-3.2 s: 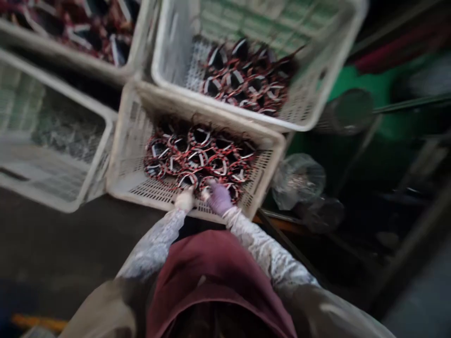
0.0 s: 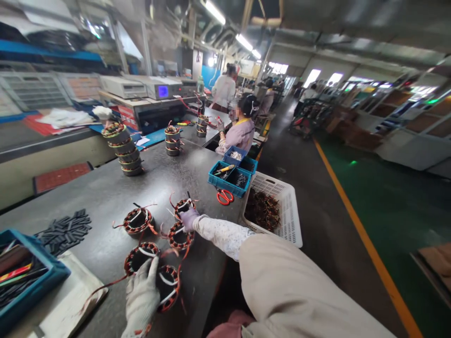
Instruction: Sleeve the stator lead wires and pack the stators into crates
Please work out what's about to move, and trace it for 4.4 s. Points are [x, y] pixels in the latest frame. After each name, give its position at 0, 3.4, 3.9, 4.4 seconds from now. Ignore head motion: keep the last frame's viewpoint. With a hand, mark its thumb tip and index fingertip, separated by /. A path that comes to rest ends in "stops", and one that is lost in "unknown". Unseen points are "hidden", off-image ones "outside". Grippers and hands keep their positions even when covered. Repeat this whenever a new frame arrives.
wound stator with red leads: [180, 238] hidden hidden outside
wound stator with red leads: [185, 210] hidden hidden outside

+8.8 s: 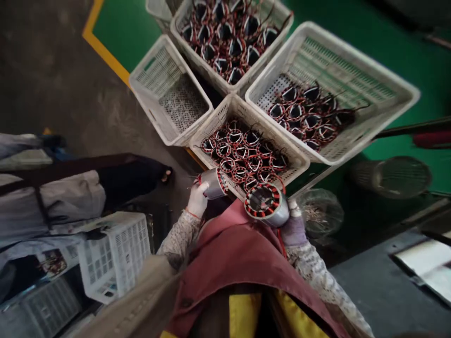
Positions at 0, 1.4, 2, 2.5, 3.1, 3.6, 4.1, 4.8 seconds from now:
wound stator with red leads: [214, 183] [223, 137] [208, 142] [208, 142] hidden hidden hidden hidden
wound stator with red leads: [267, 204] hidden [223, 132] [225, 133] hidden hidden hidden hidden
left hand: [211, 177]/[211, 172] [224, 139]/[228, 134] [199, 142]/[197, 134] [197, 143]/[197, 137] unknown

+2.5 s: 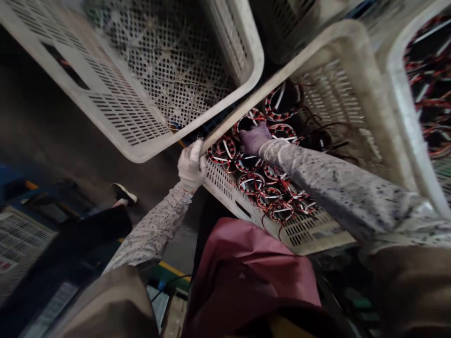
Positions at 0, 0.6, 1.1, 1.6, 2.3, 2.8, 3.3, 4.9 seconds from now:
right hand: [235, 149]/[239, 136] [262, 227]/[259, 220] outside outside outside outside outside outside

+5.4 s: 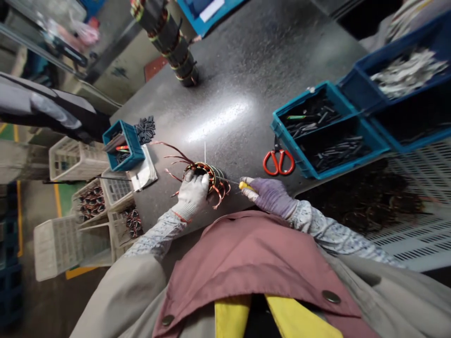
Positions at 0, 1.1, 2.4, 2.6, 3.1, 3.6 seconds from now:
short stack of stators: [206, 181] [208, 177] [211, 172] [212, 172] [212, 169] [205, 169]
yellow-handled pick tool: [244, 186] [238, 184] [246, 178] [242, 178] [236, 173] hidden
right hand: [244, 189]/[241, 180] [237, 181]/[237, 182] [251, 172]/[252, 173] [247, 173]/[248, 174] [240, 167]/[242, 168] unknown

